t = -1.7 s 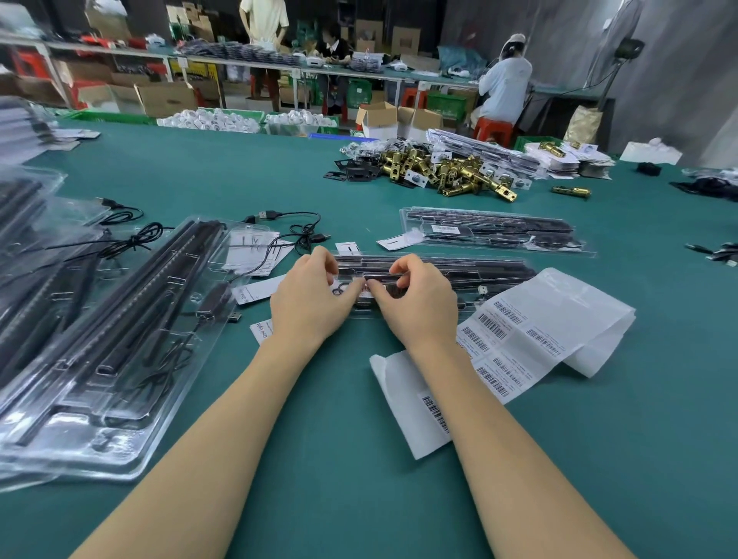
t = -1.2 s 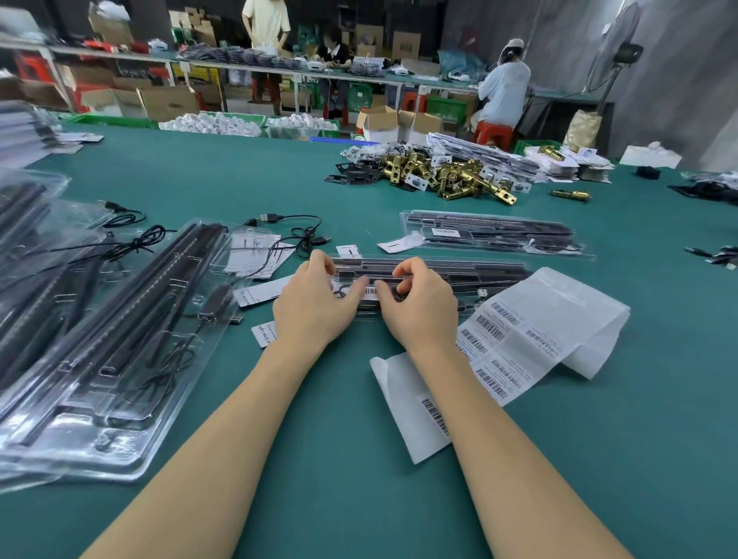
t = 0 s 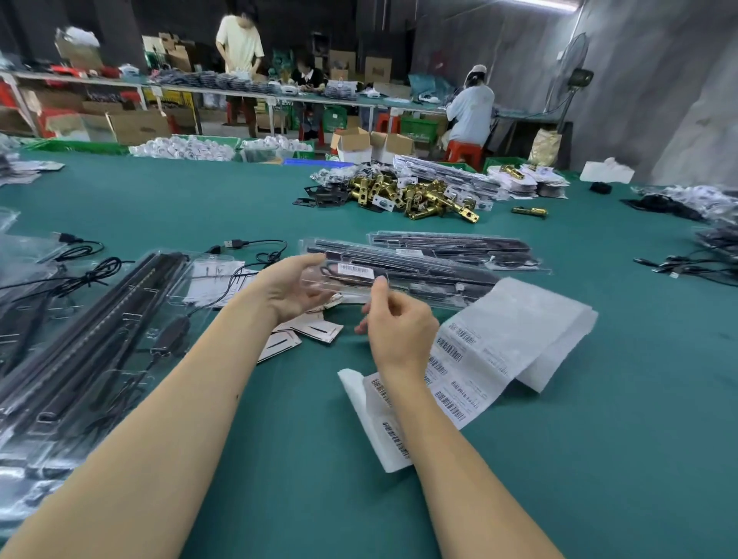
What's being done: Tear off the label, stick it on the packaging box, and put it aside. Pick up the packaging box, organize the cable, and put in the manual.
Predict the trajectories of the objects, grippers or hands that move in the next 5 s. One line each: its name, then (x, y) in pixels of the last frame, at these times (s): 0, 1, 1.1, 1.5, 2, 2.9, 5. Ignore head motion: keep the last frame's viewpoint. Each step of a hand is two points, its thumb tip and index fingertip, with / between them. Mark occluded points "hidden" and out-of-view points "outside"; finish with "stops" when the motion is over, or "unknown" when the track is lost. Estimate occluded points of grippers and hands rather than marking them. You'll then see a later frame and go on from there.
clear blister package with light bars: (404, 273) (389, 254) (397, 240) (454, 228) (463, 246) stops
white barcode label sheet: (484, 352) (484, 352) (484, 352) (484, 352) (484, 352) (419, 364) (399, 438)
left hand: (328, 259)/(331, 265) (286, 252)/(295, 254) (305, 244)/(311, 246) (400, 216)/(388, 221) (414, 262)/(382, 241) (363, 392)/(363, 372) unknown
right hand: (380, 276)/(364, 317) (409, 275)/(405, 276) (411, 281)/(403, 280) (391, 280)/(380, 288) (395, 279)/(384, 288) (430, 264)/(420, 275) unknown

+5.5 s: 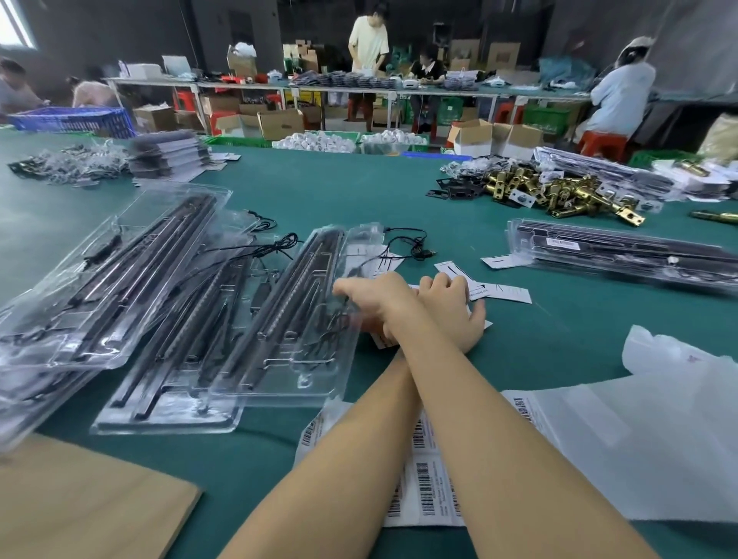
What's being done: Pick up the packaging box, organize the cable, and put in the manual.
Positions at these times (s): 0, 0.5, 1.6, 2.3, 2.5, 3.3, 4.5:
clear blister package with light bars: (302, 313) (417, 230) (626, 247) (579, 267) (571, 293) (628, 303) (628, 303)
black USB cable: (323, 340) (458, 250) outside (605, 343) (565, 364) (587, 315) (513, 258)
right hand: (336, 294)/(350, 303) (451, 217)/(447, 223) (588, 247)/(620, 251) (584, 283)/(552, 242) (558, 316)/(522, 286) (532, 331)/(532, 316) (565, 248)/(558, 244)

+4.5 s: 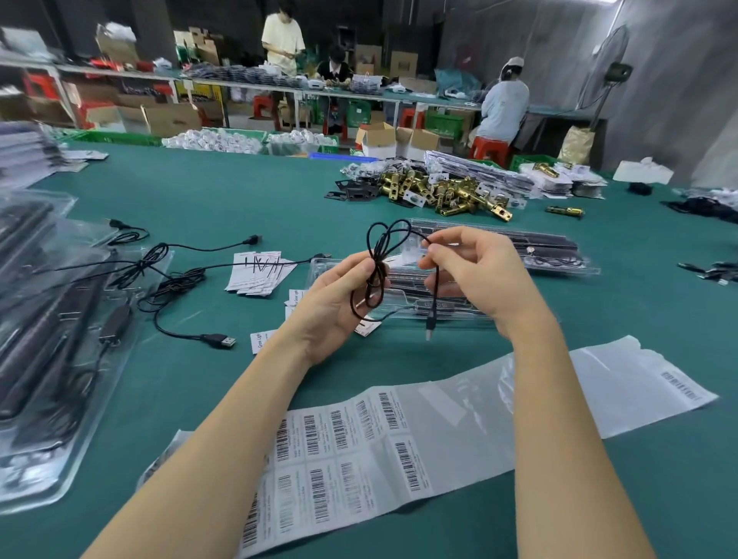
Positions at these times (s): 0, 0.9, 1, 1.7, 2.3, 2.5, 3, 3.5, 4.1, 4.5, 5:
black USB cable: (381, 259) (381, 263) (383, 261) (375, 256) (396, 259) (392, 263) (349, 250) (342, 257) (353, 249) (344, 240) (368, 243)
left hand: (371, 265)/(384, 258) (381, 258)/(379, 253) (383, 257)/(377, 251) (372, 248)/(379, 228) (397, 261)/(407, 251) (395, 262)/(403, 254) (347, 241)/(347, 239) (342, 247)/(325, 247) (355, 240)/(356, 237) (353, 240)/(350, 230) (368, 254)/(375, 241)
right hand: (431, 246)/(425, 243) (397, 273)/(373, 257) (396, 275)/(383, 260) (387, 278)/(393, 271) (402, 217)/(404, 190) (411, 209)/(404, 186) (370, 308)/(366, 305) (375, 294)/(374, 295) (385, 268)/(379, 270) (364, 312)/(359, 306) (363, 310)/(362, 313)

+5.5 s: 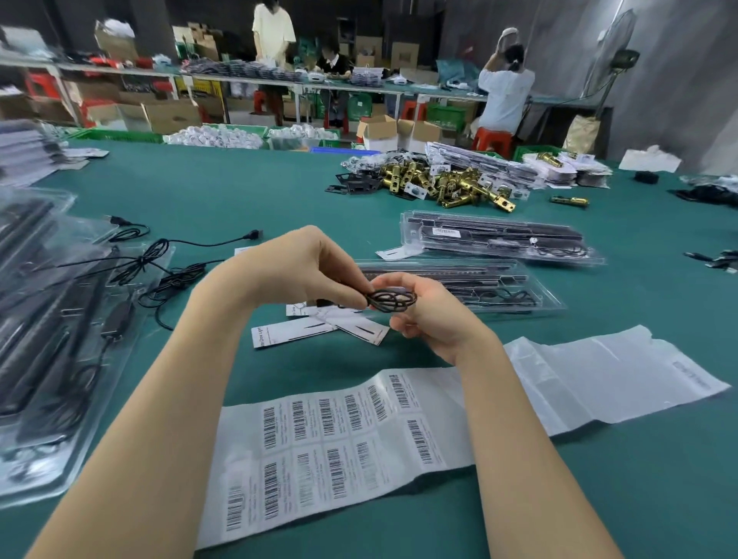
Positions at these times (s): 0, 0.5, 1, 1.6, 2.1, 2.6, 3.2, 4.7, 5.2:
black USB cable: (384, 300) (371, 326) (370, 307) (365, 301) (375, 266) (393, 272) (389, 291) (392, 302) (372, 305)
left hand: (369, 302)/(376, 295) (360, 319)/(370, 315) (352, 289)/(369, 292) (344, 279)/(365, 286) (363, 261)/(379, 250) (379, 274)/(378, 265) (378, 297)/(383, 287) (376, 301)/(377, 303) (316, 322)/(317, 302)
right hand: (390, 317)/(370, 290) (377, 309)/(367, 300) (378, 285)/(375, 289) (386, 281)/(378, 283) (385, 286)/(380, 286) (405, 279)/(397, 241) (404, 279)/(396, 275) (374, 310)/(373, 292) (379, 311)/(376, 295)

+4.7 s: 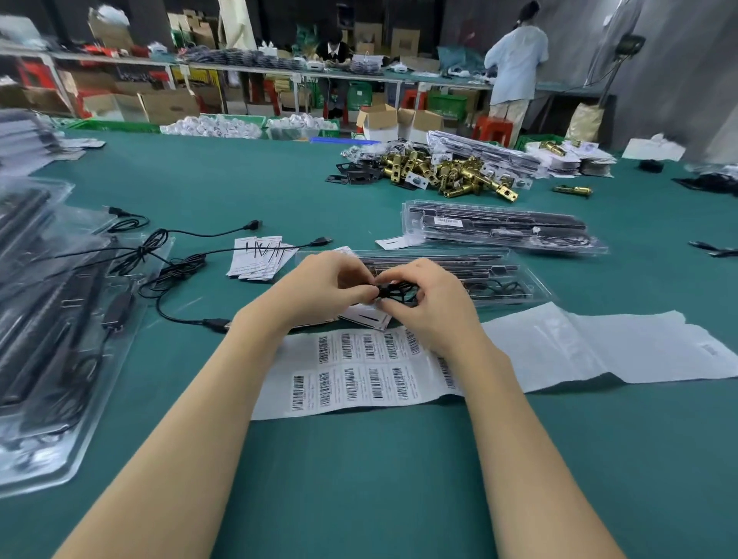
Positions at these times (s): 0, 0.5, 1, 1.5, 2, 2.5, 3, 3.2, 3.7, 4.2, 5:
clear blister package with light bars: (455, 277) (455, 277) (430, 274) (439, 274) (440, 270) (437, 268) (442, 271) (439, 269) (436, 269) (434, 271) (444, 271)
black USB cable: (394, 292) (374, 295) (373, 298) (373, 294) (371, 291) (371, 293) (373, 295) (372, 297) (373, 309) (364, 295) (372, 293)
left hand: (378, 290)/(380, 293) (318, 312)/(318, 292) (314, 283)/(315, 285) (320, 262)/(302, 260) (322, 248)/(345, 269) (354, 282)/(364, 278) (358, 261)/(351, 298) (359, 255)/(353, 296) (360, 251)/(350, 296) (366, 265)/(352, 296) (359, 290)/(367, 280)
right hand: (376, 300)/(375, 282) (381, 301)/(378, 285) (385, 302)/(380, 285) (388, 297)/(383, 279) (388, 293)/(386, 275) (388, 298)/(384, 278) (389, 299)/(384, 278) (389, 298)/(384, 279) (389, 307)/(378, 287) (372, 298)/(367, 278) (387, 297)/(374, 278)

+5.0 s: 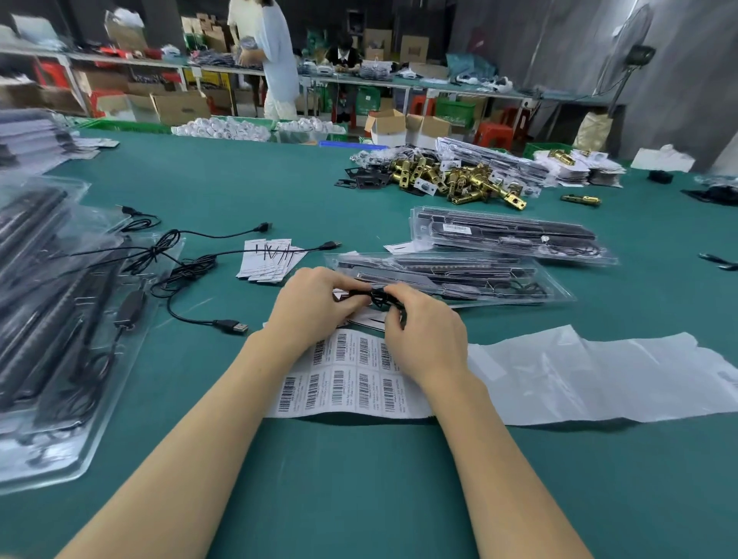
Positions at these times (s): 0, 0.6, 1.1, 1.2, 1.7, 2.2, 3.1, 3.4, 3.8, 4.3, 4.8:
black USB cable: (381, 299) (371, 293) (376, 298) (375, 297) (380, 299) (376, 298) (396, 296) stops
left hand: (368, 294)/(375, 285) (349, 298)/(363, 281) (361, 297)/(376, 281) (358, 299)/(373, 280) (371, 296)/(366, 289) (353, 290)/(367, 283) (376, 298)/(378, 298) (378, 295)/(378, 297) (377, 296)/(375, 302) (371, 289)/(394, 266) (372, 298)/(402, 271)
right hand: (396, 302)/(383, 283) (392, 302)/(379, 275) (390, 301)/(380, 276) (388, 303)/(380, 276) (381, 309)/(380, 279) (382, 306)/(384, 279) (390, 313)/(411, 276) (406, 307)/(422, 280) (404, 305)/(416, 277) (414, 308)/(415, 274) (410, 311)/(413, 276)

